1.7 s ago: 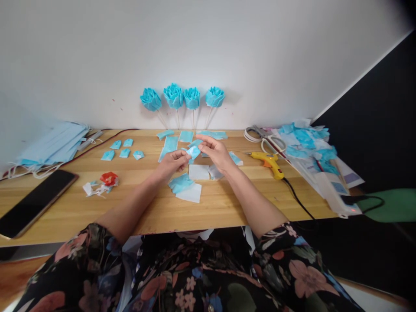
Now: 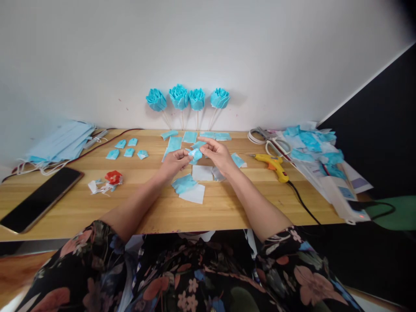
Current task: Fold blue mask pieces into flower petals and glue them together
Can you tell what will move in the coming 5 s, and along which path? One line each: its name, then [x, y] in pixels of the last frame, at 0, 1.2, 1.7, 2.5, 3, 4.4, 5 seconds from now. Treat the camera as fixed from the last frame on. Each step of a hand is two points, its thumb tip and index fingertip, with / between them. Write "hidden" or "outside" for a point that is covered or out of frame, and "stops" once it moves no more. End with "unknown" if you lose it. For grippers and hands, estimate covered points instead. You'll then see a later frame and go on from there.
right hand: [199, 148]/[196, 139] [199, 152]/[193, 141] [196, 154]/[191, 141] [200, 153]/[194, 139] [198, 153]/[191, 143] [202, 144]/[196, 138] [195, 153]/[196, 155]

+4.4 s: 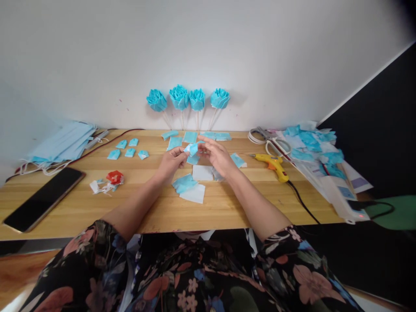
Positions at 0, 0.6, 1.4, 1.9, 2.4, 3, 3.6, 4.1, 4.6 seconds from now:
folded blue mask petal: [192, 150] [192, 149] [194, 149] [196, 153] [196, 153] [199, 151] [201, 145] [186, 139] [146, 140]
left hand: [192, 153]/[187, 157] [192, 152]/[187, 157] [193, 153]/[188, 158] [196, 158]/[190, 161] [196, 158]/[190, 161] [190, 153]/[191, 156] [189, 149]/[190, 157] [147, 115]/[153, 124] [125, 146]/[130, 142]
right hand: [203, 144]/[197, 139] [195, 153]/[196, 155] [197, 153]/[199, 157] [200, 148]/[196, 143] [202, 146]/[198, 140] [203, 144]/[202, 138] [207, 139]/[207, 133] [188, 133]/[186, 131] [147, 134]/[143, 135]

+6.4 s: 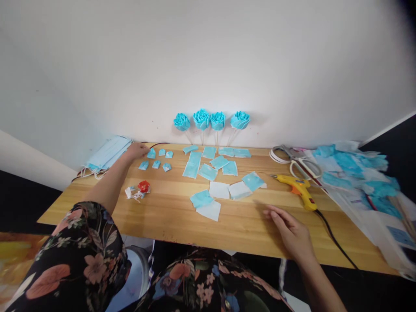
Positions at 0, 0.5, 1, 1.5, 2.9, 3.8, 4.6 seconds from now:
folded blue mask petal: [169, 154] [169, 154] [169, 154] [169, 154] hidden [213, 168] [175, 145]
left hand: [150, 151]/[147, 155] [153, 149]/[152, 149] [162, 149]/[164, 149] unknown
right hand: [271, 213]/[265, 208] [270, 213]/[264, 208] [271, 212]/[265, 208] [271, 212]/[265, 208] [243, 183]/[238, 180] [222, 166]/[223, 159] [245, 167]/[241, 163]

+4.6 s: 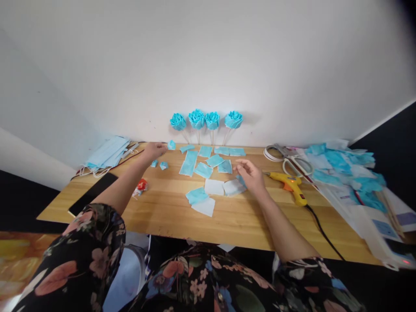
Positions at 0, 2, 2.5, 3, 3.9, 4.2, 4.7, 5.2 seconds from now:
left hand: [167, 149]/[164, 153] [158, 147]/[158, 149] [163, 148]/[164, 150] [152, 149]/[152, 150] unknown
right hand: [238, 164]/[235, 161] [236, 169]/[232, 167] stops

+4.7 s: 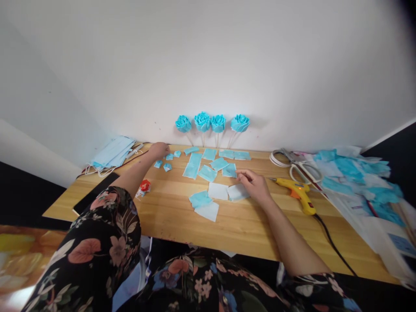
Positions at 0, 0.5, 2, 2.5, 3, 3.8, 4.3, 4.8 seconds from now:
folded blue mask petal: [158, 164] [158, 164] [158, 164] [158, 164] [158, 164] [158, 164] [157, 162] [193, 164]
folded blue mask petal: [167, 167] [167, 167] [177, 163] stops
left hand: [167, 153]/[167, 155] [166, 149]/[166, 150] [173, 156]/[172, 159] [167, 152]/[169, 152] [157, 158]/[157, 161] [155, 160]/[153, 162] [155, 158]/[153, 161] [187, 163]/[186, 165]
right hand: [240, 175]/[235, 173] [240, 175]/[235, 173] [239, 175]/[234, 173] [239, 175]/[234, 173] [239, 176]/[234, 174] [238, 176]/[234, 174] [238, 176]/[233, 174] [222, 168]/[216, 161]

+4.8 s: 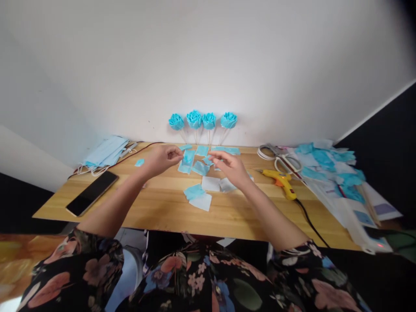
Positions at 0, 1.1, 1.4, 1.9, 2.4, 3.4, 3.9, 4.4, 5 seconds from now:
folded blue mask petal: [187, 158] [197, 156] [175, 155] [181, 153] [189, 157] [198, 165] [194, 166] [189, 161] [189, 163]
left hand: [181, 157]/[179, 160] [197, 160]/[190, 164] [173, 159]/[170, 165] [180, 159]/[177, 165] [189, 163]/[185, 168] [197, 169]/[193, 173] [193, 168]/[189, 172] [189, 165]/[185, 170] [190, 166]/[186, 170]
right hand: [213, 160]/[208, 155] [205, 152]/[204, 148] [219, 157]/[217, 153] [201, 159]/[198, 154] [187, 162]/[196, 167] [195, 164]/[191, 153] [205, 151]/[201, 143] [197, 160]/[195, 150] [198, 159]/[197, 146]

